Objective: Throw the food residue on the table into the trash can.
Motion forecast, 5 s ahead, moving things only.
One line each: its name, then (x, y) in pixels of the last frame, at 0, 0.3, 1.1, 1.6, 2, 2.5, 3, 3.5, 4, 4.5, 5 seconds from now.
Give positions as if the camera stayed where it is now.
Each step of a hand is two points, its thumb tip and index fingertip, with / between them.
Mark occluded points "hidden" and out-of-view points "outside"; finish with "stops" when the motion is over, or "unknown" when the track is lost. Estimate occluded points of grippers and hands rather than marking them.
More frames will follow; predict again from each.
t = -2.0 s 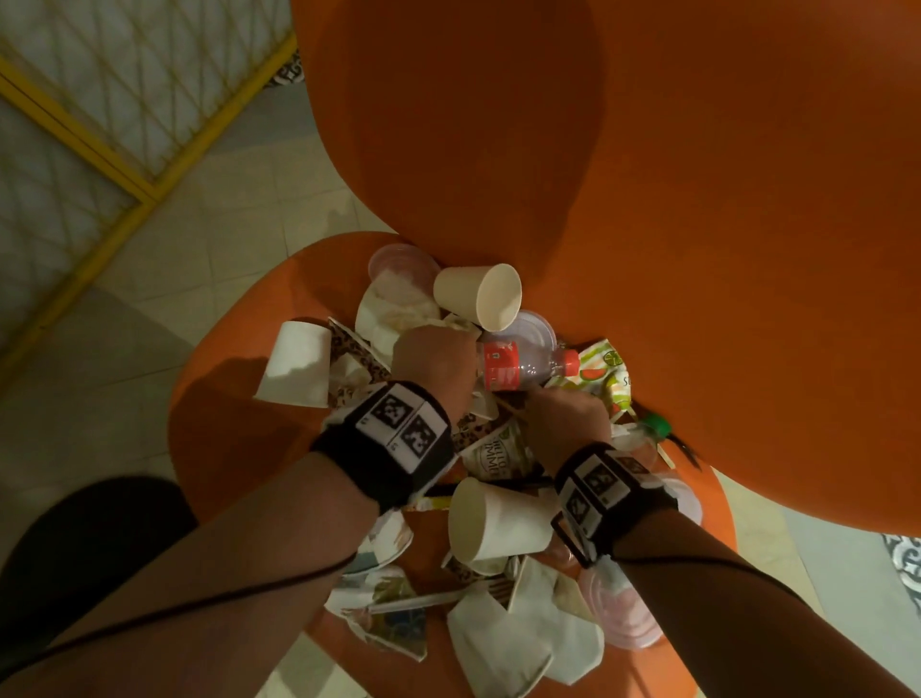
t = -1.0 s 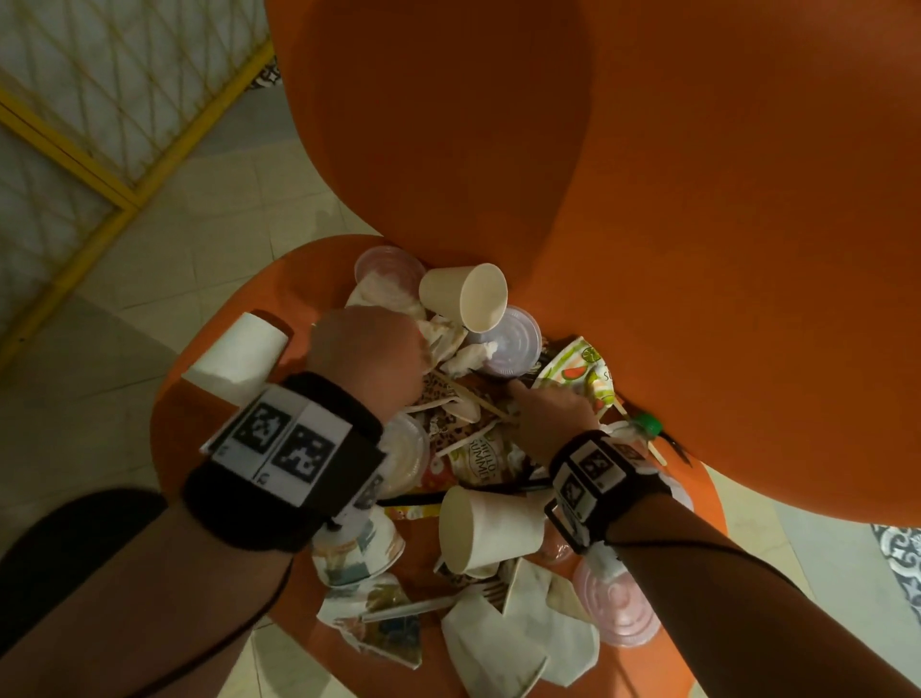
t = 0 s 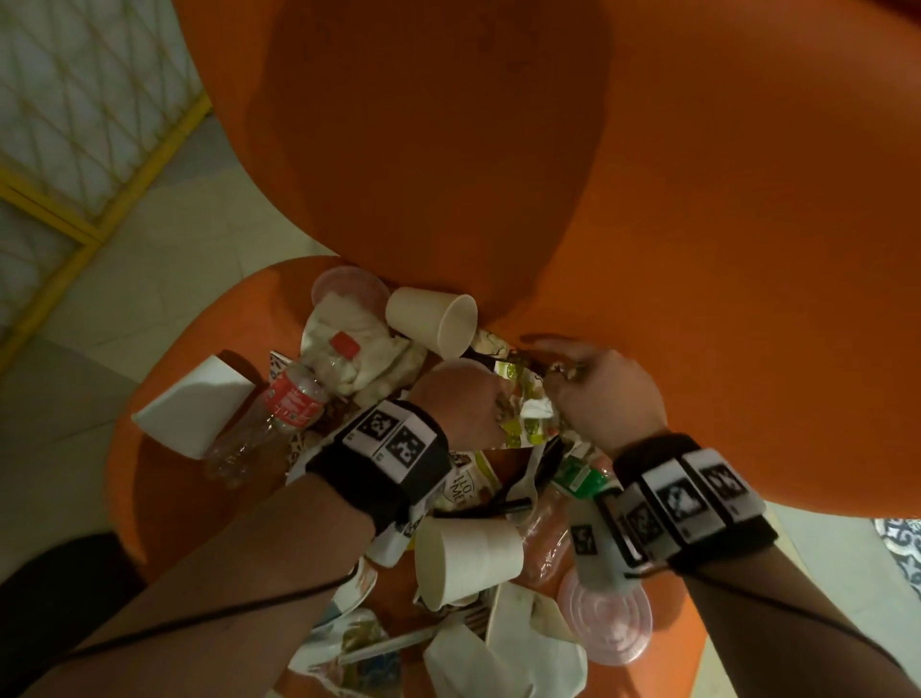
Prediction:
small crumpled brown food scrap: hidden hidden hidden (222, 320) (454, 402) (407, 407) outside outside outside outside outside
bunch of crumpled brown food scraps: (494, 347) (494, 347) (511, 341) (522, 338) (508, 355) (497, 386) outside outside outside outside outside
green and white snack wrapper: (527, 403) (510, 459) stops
round translucent plastic lid: (472, 384) (472, 392) (467, 403) stops
left hand: (507, 424)/(500, 404) (448, 370)/(433, 364) (489, 351)/(486, 358) (259, 307)/(257, 310) (454, 410)/(434, 388) (439, 410)/(415, 405) outside outside outside outside outside
right hand: (543, 370)/(526, 349) (522, 396)/(523, 412) (515, 364)/(515, 377) (516, 358)/(528, 327) (497, 374)/(513, 363) (489, 402)/(502, 400) outside outside outside outside outside

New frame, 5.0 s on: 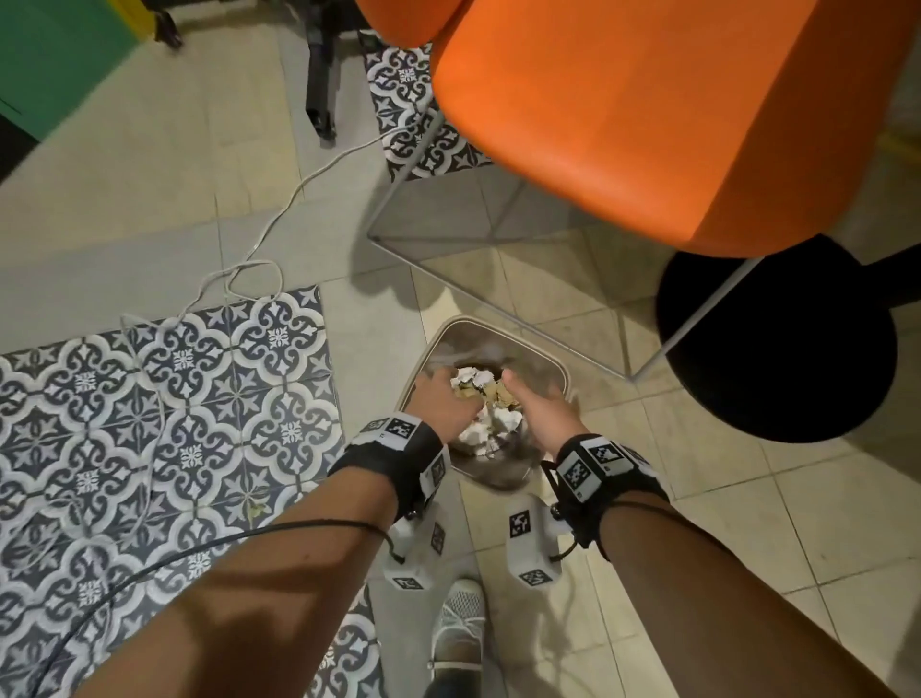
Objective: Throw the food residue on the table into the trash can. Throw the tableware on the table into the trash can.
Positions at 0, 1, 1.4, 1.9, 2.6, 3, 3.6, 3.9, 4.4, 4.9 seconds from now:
left hand: (481, 398)/(454, 374) outside outside outside outside unknown
right hand: (510, 372)/(547, 379) outside unknown

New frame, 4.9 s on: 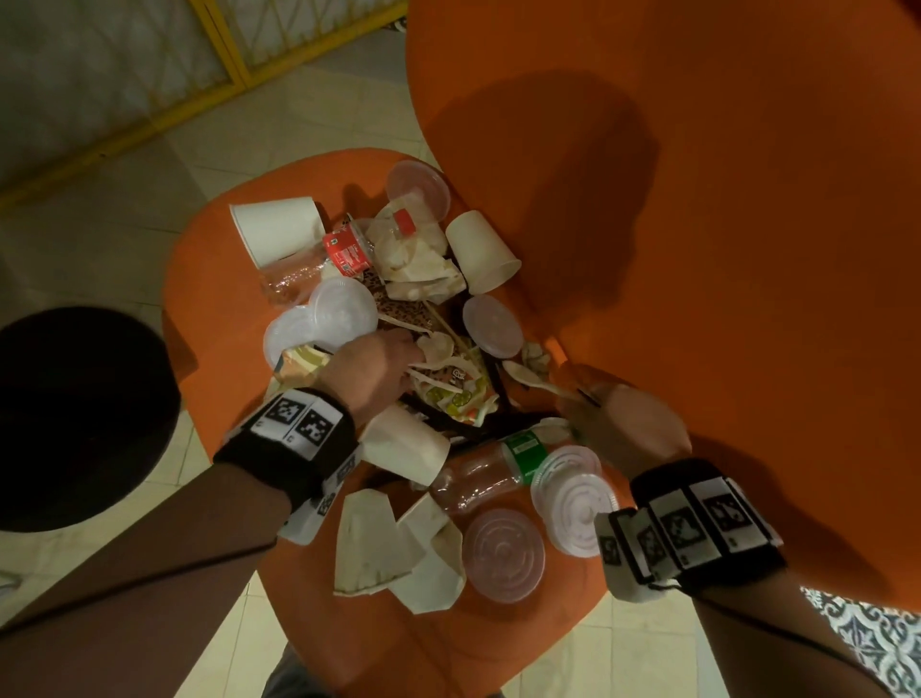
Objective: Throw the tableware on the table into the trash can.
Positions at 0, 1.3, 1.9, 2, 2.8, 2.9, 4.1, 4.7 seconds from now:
white plastic fork bunched with spoons and black straws: (432, 377) hidden (431, 285) (414, 291) (353, 292) (348, 284) (430, 350) (406, 346)
white spoon bunched with black cutlery and straw: (544, 384) (563, 309) (524, 321) (516, 329) (455, 385) (450, 391) (480, 372) (553, 293)
left hand: (411, 380)/(425, 359) (464, 337)/(469, 334) (403, 288)/(415, 291) (381, 280)/(386, 289) (326, 314)/(330, 296) (322, 308)/(324, 290) (419, 356)/(415, 326) (397, 357)/(386, 365)
right hand: (560, 394)/(575, 407) (547, 347)/(564, 357) (516, 367)/(534, 373) (503, 396)/(521, 386) (486, 404)/(491, 392) (486, 412)/(486, 397) (489, 381)/(505, 380) (527, 309)/(544, 338)

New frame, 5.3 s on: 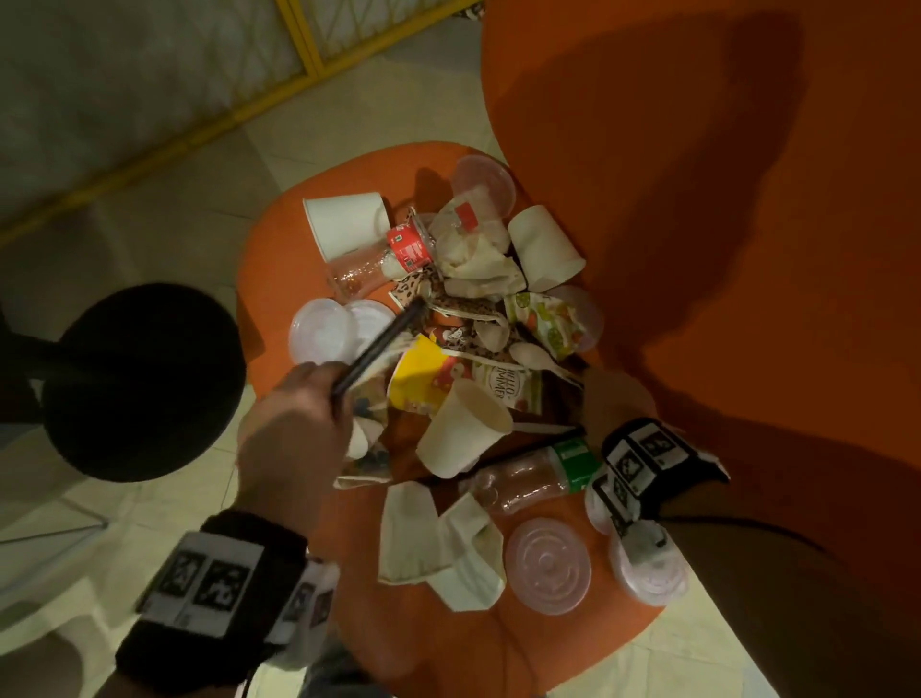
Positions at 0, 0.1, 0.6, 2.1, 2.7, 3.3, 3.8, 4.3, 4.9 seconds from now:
white plastic fork bunched with spoons and black straws: (367, 360) (304, 368) (355, 386) (587, 427) (573, 400) (489, 360) (544, 362) (581, 348) (585, 342)
white spoon bunched with black cutlery and straw: (553, 367) (548, 366) (578, 352) (695, 336) (646, 313) (580, 317) (634, 339) (672, 391) (683, 374)
left hand: (350, 393)/(350, 392) (298, 393)/(289, 411) (353, 408)/(348, 415) (541, 421)/(546, 421) (561, 413)/(536, 392) (479, 371)/(466, 386) (548, 378)/(524, 386) (574, 382)/(554, 391) (589, 376)/(573, 391)
right hand: (591, 399)/(590, 387) (589, 398)/(589, 389) (592, 388)/(599, 391) (666, 350)/(659, 377) (624, 336)/(635, 374) (599, 356)/(604, 355) (618, 372)/(654, 392) (648, 413)/(656, 425) (660, 380)/(653, 410)

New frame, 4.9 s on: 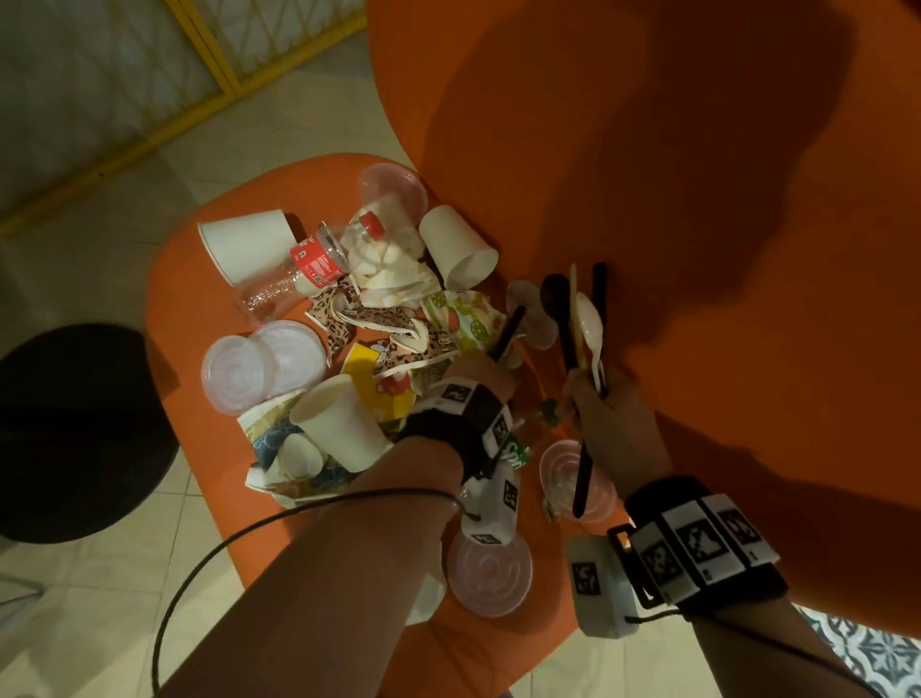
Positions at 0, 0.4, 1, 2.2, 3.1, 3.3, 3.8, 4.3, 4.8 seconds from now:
white plastic fork bunched with spoons and black straws: (505, 338) (482, 369) (491, 409) (275, 392) (430, 431) (423, 431) (432, 426) (436, 425) (414, 406)
white spoon bunched with black cutlery and straw: (589, 360) (584, 355) (586, 331) (506, 468) (526, 464) (527, 461) (526, 432) (517, 450) (522, 452)
left hand: (512, 372)/(500, 388) (473, 401)/(455, 413) (478, 435)/(456, 424) (307, 398)/(306, 443) (404, 471)/(399, 458) (409, 475)/(393, 459) (419, 467)/(405, 454) (411, 466)/(407, 455) (406, 438)/(393, 426)
right hand: (568, 368)/(566, 398) (567, 368)/(568, 388) (571, 342)/(573, 370) (503, 483)/(507, 469) (499, 484)/(516, 509) (501, 489)/(515, 512) (486, 449)/(491, 452) (487, 464)/(493, 450) (493, 482)/(507, 498)

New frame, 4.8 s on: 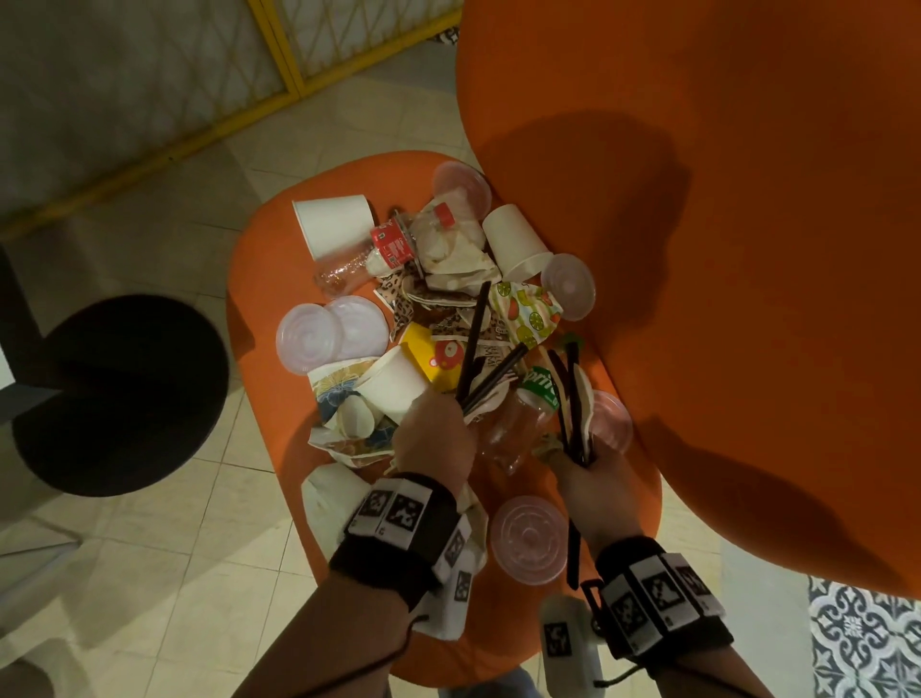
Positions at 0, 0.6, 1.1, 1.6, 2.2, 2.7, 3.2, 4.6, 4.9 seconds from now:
white plastic fork bunched with spoons and black straws: (475, 381) (448, 363) (467, 384) (462, 374) (465, 393) (300, 435) (272, 501) (307, 486) (349, 434)
white spoon bunched with black cutlery and straw: (576, 429) (525, 384) (520, 404) (526, 401) (517, 423) (516, 444) (451, 487) (514, 419) (545, 398)
left hand: (466, 408)/(454, 398) (476, 370)/(469, 407) (504, 385)/(488, 376) (506, 375)/(473, 344) (495, 403)/(492, 400) (344, 429)/(324, 479) (307, 477)/(316, 515) (334, 449)/(341, 453) (373, 403)/(384, 421)
right hand: (546, 455)/(559, 469) (492, 391)/(487, 402) (492, 422)/(482, 430) (500, 412)/(488, 420) (488, 434)/(479, 439) (485, 470)/(488, 477) (422, 511)/(407, 511) (474, 429)/(466, 424) (506, 393)/(496, 411)

